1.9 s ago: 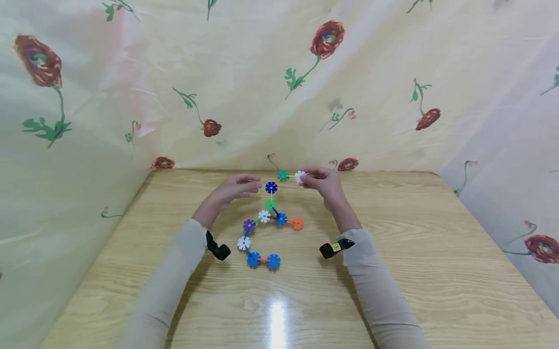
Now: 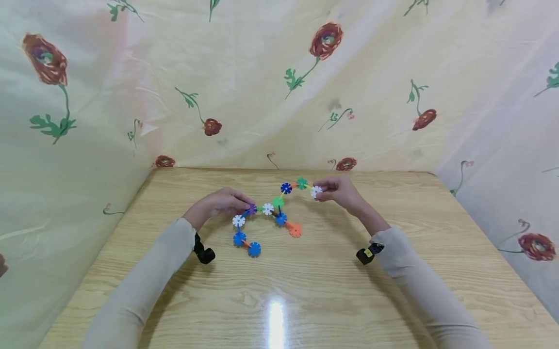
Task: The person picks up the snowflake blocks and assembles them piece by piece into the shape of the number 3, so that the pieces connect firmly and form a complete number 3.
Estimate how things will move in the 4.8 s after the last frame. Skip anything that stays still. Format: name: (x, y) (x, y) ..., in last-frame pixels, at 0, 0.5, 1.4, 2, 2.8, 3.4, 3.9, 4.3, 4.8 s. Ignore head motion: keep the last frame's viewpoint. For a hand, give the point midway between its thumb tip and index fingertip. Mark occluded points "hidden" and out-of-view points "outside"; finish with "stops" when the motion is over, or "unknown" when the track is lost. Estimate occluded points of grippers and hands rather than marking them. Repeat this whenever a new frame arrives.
colorful snowflake block number 3: (275, 209) (278, 210) (283, 214) (284, 214) (283, 214) (287, 209) (289, 205) stops
left hand: (260, 205) (264, 201) (274, 199) (274, 200) (245, 216) (252, 208) (259, 196) (265, 191) (263, 189)
right hand: (325, 190) (329, 203) (334, 226) (336, 227) (329, 211) (330, 214) (329, 225) (328, 233) (328, 231)

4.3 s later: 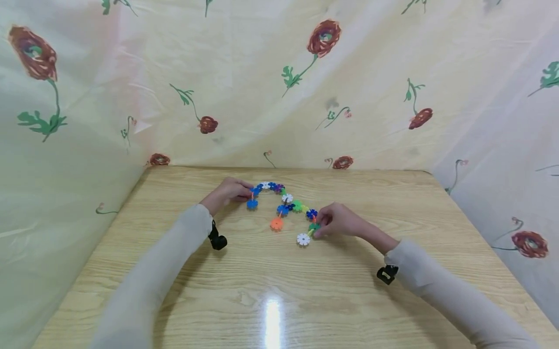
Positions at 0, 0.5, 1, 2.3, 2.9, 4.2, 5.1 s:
right hand: (325, 232) (325, 230) (323, 214) (322, 226) (316, 232) (307, 232) (308, 232)

